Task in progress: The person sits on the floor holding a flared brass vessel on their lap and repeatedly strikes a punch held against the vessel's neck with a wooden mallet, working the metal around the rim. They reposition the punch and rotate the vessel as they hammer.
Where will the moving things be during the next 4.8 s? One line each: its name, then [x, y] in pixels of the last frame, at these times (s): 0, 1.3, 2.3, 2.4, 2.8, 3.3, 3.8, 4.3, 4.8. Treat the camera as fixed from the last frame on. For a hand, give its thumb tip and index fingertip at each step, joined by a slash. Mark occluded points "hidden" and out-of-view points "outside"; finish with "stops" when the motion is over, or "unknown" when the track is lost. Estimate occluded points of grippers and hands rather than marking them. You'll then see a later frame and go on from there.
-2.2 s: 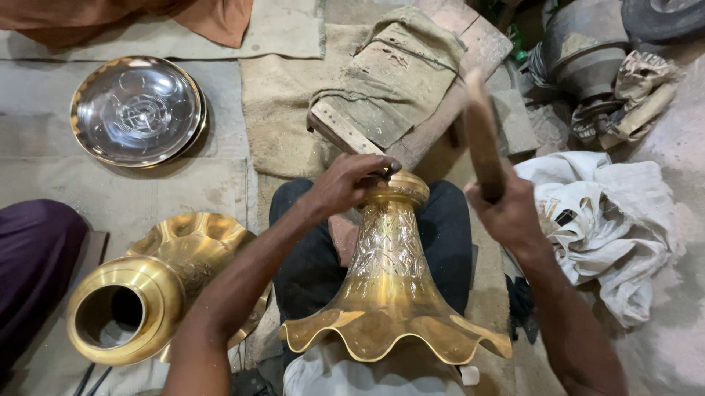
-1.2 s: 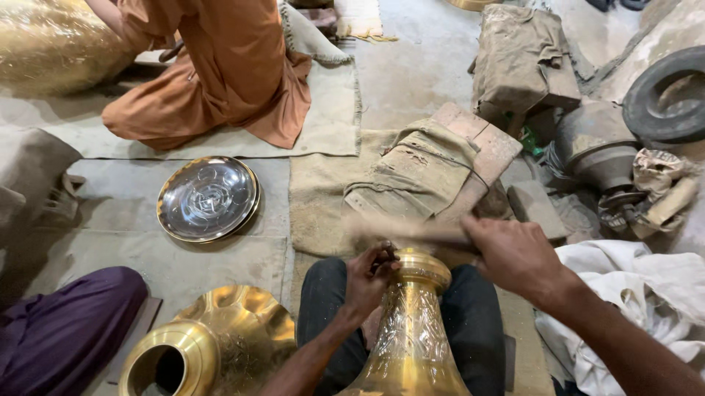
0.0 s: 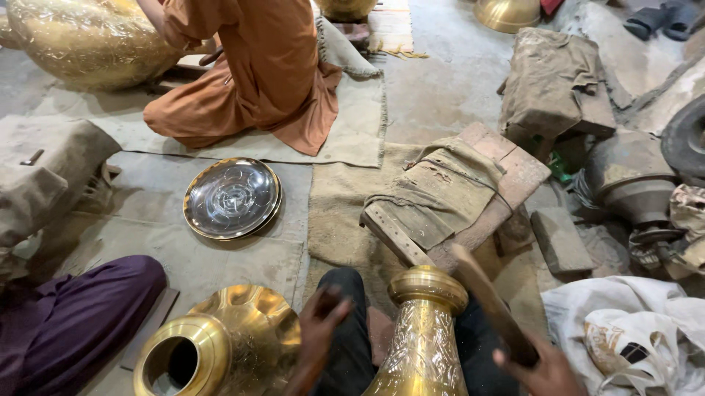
flared engraved brass vessel with wavy rim: [422, 354] [414, 389] outside outside outside outside [409, 374] [410, 361] [409, 361]
wooden stick mallet: [493, 308] [545, 329] [523, 326] [483, 315] [532, 327] [498, 315] [470, 290] [464, 284] [458, 287]
small metal punch: [328, 299] [442, 281] [451, 294] [451, 294] [452, 294] [452, 290] [432, 286] [423, 283] [415, 290]
left hand: [345, 302]/[338, 287] [439, 293]/[454, 277] [446, 291]/[465, 291] [447, 291]/[466, 291] [445, 298]/[465, 294] [448, 290]/[461, 288] [431, 291]/[444, 276] [422, 283]/[431, 278] [424, 292]/[426, 286]
right hand: [497, 356]/[502, 332] [509, 375]/[534, 361] [493, 363]/[512, 343] [491, 364]/[508, 346] [486, 363]/[508, 351] [493, 354]/[518, 334] [503, 345]/[513, 307] [522, 340]/[514, 287] [523, 346]/[508, 293]

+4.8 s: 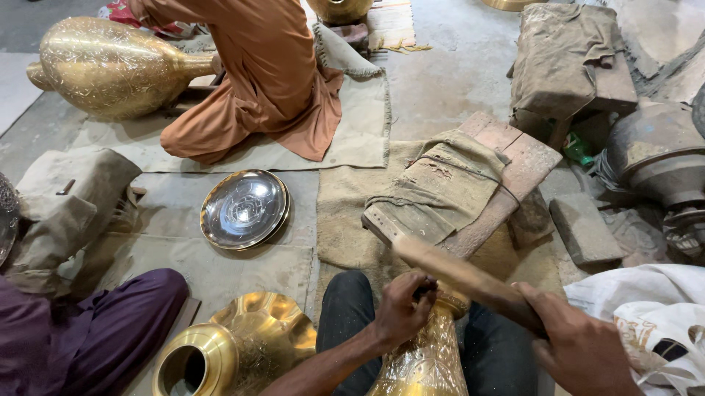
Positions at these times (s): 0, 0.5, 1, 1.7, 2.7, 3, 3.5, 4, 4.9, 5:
flared engraved brass vessel with wavy rim: [421, 361] outside outside outside outside outside outside outside outside outside
wooden stick mallet: [470, 283] [478, 292] [531, 253] [510, 283] [503, 317] [545, 352] [518, 292] [531, 303] [498, 320] [504, 310]
small metal punch: [424, 288] [427, 285] [430, 282] [446, 286] [462, 303] [464, 309] [444, 283] [456, 294] [455, 302] [455, 288]
left hand: [434, 289]/[436, 283] [429, 290]/[426, 277] [435, 292]/[437, 275] [443, 293]/[453, 281] [461, 312]/[477, 303] [455, 313]/[469, 311] [438, 292]/[453, 276] [447, 298]/[466, 293] [457, 309]/[466, 305] [457, 303]/[468, 295]
right hand: [543, 341]/[523, 286] [548, 336]/[541, 299] [532, 308]/[556, 298] [537, 328]/[549, 305] [509, 342]/[516, 338] [508, 330]/[514, 338] [508, 326]/[531, 328] [518, 331]/[529, 327] [508, 340]/[518, 331] [511, 337]/[526, 336]

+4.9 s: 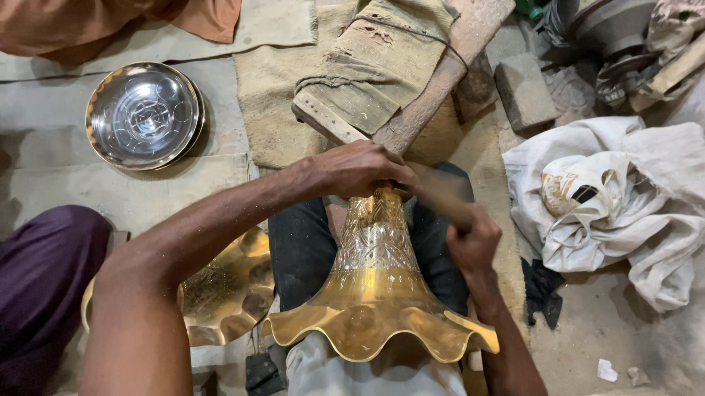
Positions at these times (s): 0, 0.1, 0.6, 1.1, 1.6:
wooden stick mallet: [441, 195] [446, 184] [440, 169] [487, 130] [429, 145]
small metal punch: [399, 185] [398, 170] [400, 169] [402, 159] [394, 160]
left hand: [401, 192]/[409, 186] [401, 186]/[412, 175] [394, 168]/[418, 159] [384, 165]/[414, 151] [393, 167]/[401, 153]
right hand: [450, 212]/[459, 202] [453, 209]/[466, 205] [463, 199]/[471, 190] [465, 170]/[482, 167] [491, 174]/[492, 168]

